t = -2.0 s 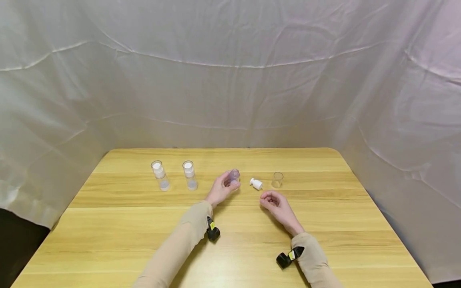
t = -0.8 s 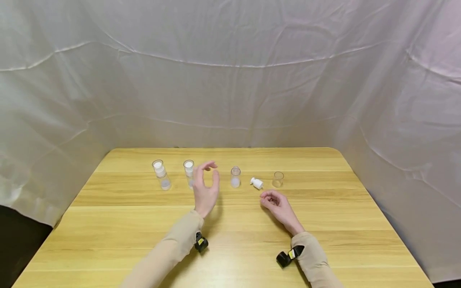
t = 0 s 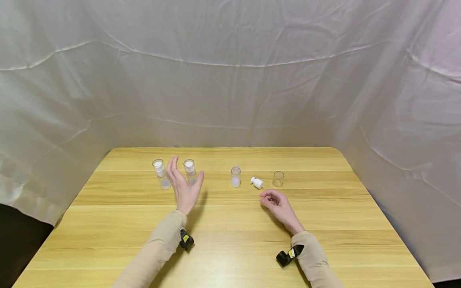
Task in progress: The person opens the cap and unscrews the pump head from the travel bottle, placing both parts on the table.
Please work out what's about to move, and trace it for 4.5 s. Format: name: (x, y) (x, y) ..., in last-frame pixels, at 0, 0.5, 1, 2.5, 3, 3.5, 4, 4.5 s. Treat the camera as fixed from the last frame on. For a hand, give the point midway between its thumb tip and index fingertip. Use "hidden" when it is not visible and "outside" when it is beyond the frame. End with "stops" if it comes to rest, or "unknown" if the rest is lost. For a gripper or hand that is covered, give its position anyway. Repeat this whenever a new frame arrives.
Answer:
clear travel bottle body: (192, 180) (192, 180) (191, 178) (209, 191) (229, 204) (238, 208) stops
clear plastic cap: (189, 164) (189, 164) (189, 165) (206, 174) (228, 188) (238, 193) stops
white pump head: (190, 169) (190, 169) (190, 169) (206, 179) (228, 192) (238, 196) stops
left hand: (191, 164) (189, 164) (187, 167) (213, 183) (235, 200) (245, 204) stops
right hand: (262, 198) (262, 199) (261, 199) (262, 199) (259, 198) (242, 197) stops

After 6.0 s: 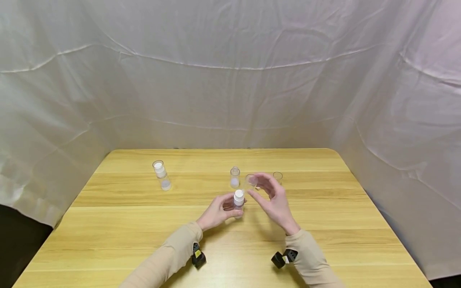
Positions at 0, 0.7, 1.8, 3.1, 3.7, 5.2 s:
clear plastic cap: (251, 182) (273, 181) (281, 191) stops
right hand: (253, 184) (274, 181) (283, 190) (282, 201) (256, 203) (237, 197)

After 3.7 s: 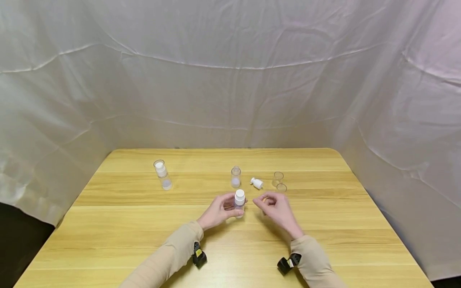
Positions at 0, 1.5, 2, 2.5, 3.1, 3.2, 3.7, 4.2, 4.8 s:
right hand: (256, 203) (238, 197) stops

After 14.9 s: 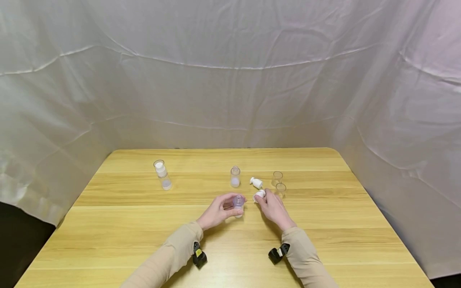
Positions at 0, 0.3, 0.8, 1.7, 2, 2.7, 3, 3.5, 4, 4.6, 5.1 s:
clear travel bottle body: (238, 206) (239, 207) (238, 206) (238, 204) (236, 200) (236, 191) stops
white pump head: (260, 195) (260, 195) (261, 196) (263, 199) (264, 199) (265, 200) (266, 201) (267, 202) (260, 194) stops
left hand: (244, 204) (245, 204) (245, 205) (245, 203) (241, 197) (239, 189) (238, 186) (237, 187) (235, 188) stops

